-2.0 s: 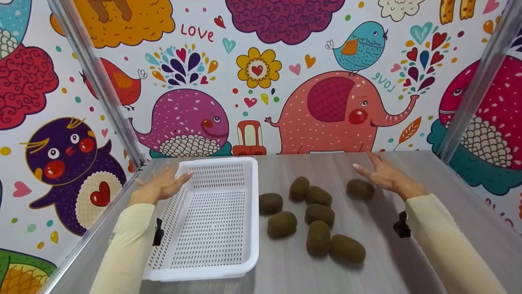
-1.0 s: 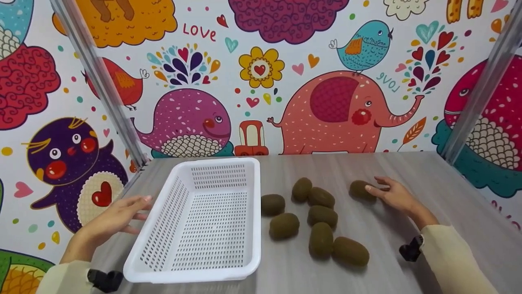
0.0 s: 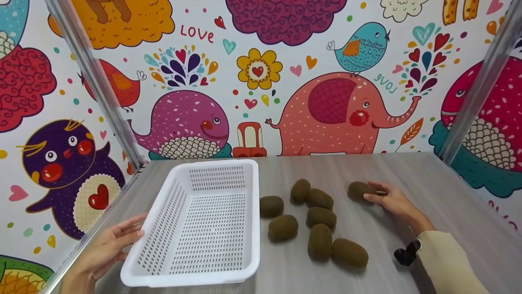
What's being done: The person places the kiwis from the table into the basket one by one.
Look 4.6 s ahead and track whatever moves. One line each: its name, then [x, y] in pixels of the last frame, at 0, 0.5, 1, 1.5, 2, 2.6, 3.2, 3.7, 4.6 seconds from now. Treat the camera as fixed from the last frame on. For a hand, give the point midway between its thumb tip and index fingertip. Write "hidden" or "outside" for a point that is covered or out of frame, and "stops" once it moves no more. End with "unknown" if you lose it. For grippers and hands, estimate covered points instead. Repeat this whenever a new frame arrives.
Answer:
brown kiwi: [360, 192] [361, 192] [359, 191] [351, 184] [334, 176] [310, 171] [278, 172] [259, 177] [228, 194]
right hand: [365, 192] [364, 192] [362, 191] [352, 185] [337, 178] [313, 173] [281, 174] [259, 180] [229, 195]

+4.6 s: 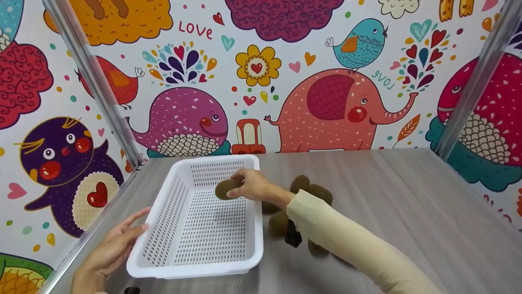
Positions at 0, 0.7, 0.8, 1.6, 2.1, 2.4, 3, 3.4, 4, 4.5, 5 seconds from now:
brown kiwi: [228, 189] [226, 206] [227, 207] [235, 209] stops
right hand: [230, 191] [226, 207] [227, 208] [234, 192] [250, 193] [267, 197] [300, 207] [320, 215] [339, 226] [351, 241] [355, 251]

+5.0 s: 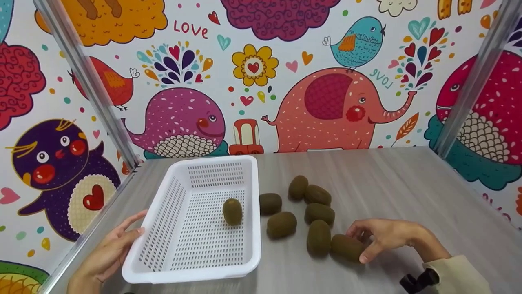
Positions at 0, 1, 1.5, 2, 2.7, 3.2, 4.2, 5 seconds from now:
brown kiwi: [348, 248] [347, 233] [341, 217] [328, 211] [298, 197] [274, 195] [227, 199] [200, 195]
right hand: [354, 252] [348, 226] [345, 212] [334, 203] [304, 187] [279, 184] [229, 193] [201, 188]

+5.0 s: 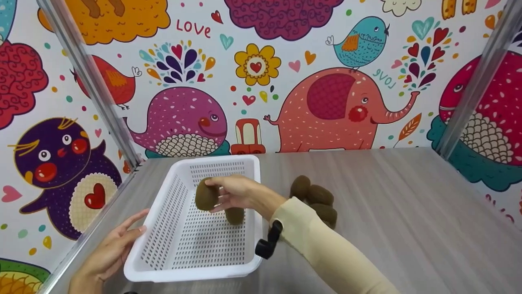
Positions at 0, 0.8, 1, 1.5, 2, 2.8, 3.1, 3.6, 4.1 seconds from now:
brown kiwi: [206, 194] [191, 211] [192, 216] [188, 260] stops
right hand: [203, 188] [186, 205] [186, 211] [195, 213] [198, 202] [225, 193] [237, 196] [272, 198] [302, 200]

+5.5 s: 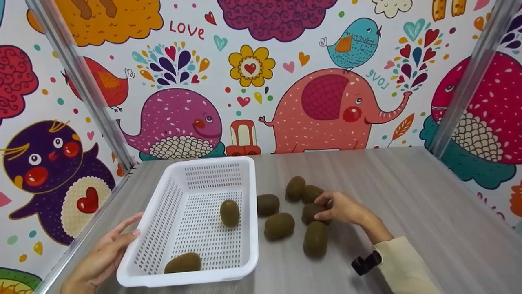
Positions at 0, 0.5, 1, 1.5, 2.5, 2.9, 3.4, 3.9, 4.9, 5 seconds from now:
brown kiwi: [315, 214] [314, 214] [315, 211] [315, 198] [308, 194] [300, 197] [286, 207] [272, 204] [235, 205] [231, 207]
right hand: [314, 214] [315, 218] [313, 214] [316, 199] [309, 195] [302, 198] [286, 206] [272, 203] [233, 203] [228, 204]

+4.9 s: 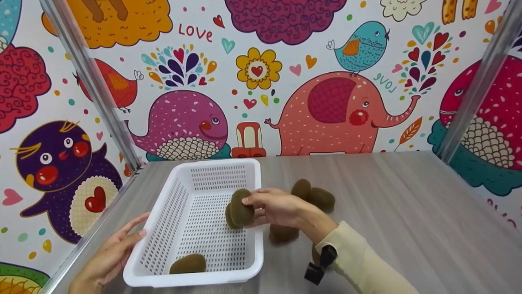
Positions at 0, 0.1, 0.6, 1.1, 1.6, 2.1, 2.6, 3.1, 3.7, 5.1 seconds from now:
brown kiwi: [242, 207] [239, 208] [213, 214] [193, 214] [187, 215] [191, 219] [181, 222] [210, 229] stops
right hand: [238, 205] [234, 206] [211, 212] [190, 210] [185, 211] [187, 217] [190, 216] [199, 215] [242, 216] [317, 221]

